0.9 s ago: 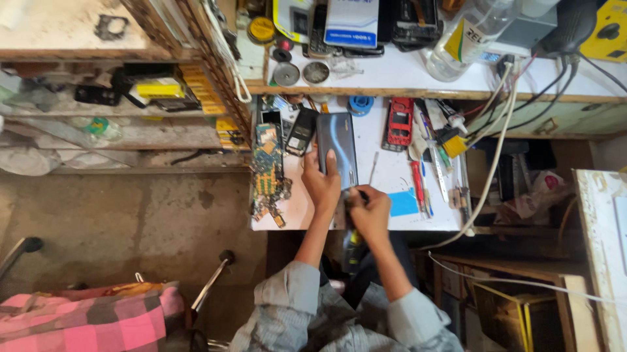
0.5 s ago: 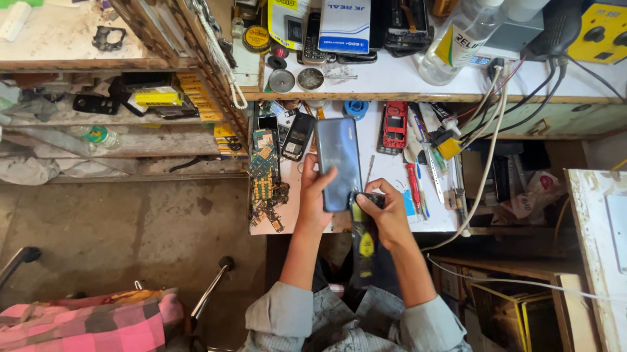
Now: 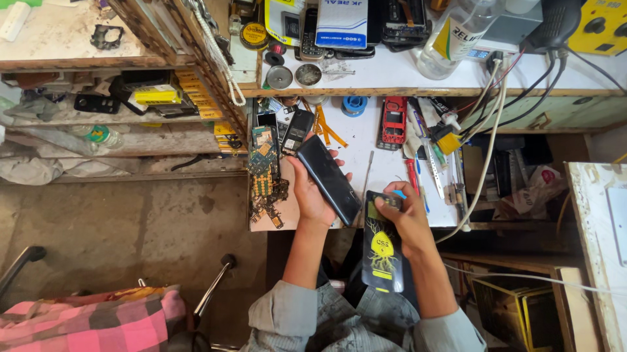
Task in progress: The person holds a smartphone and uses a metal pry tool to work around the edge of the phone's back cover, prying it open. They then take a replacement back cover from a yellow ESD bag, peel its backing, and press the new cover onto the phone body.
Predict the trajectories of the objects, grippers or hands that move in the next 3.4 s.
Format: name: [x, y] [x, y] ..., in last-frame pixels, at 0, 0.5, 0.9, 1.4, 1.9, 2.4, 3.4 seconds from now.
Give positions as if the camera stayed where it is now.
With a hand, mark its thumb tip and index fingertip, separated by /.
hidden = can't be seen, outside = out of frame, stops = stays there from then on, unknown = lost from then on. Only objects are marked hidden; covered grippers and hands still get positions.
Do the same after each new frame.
dark blue smartphone: [328, 180] [325, 190] [341, 228] [344, 254] [345, 255] [349, 230] [356, 192]
black and yellow ESD sheet: [383, 242] [356, 331] [420, 179] [392, 163] [391, 159] [401, 128] [388, 83]
left hand: [287, 161]/[314, 140] [292, 168]/[303, 147] [319, 190]/[351, 173] [336, 217]/[368, 224] [336, 219]/[369, 225] [333, 186]/[377, 189] [342, 143]/[390, 156]
right hand: [375, 201]/[386, 191] [357, 348]/[342, 316] [402, 201]/[407, 180] [374, 185]/[376, 171] [372, 181]/[374, 163] [379, 146]/[384, 134] [372, 104]/[391, 74]

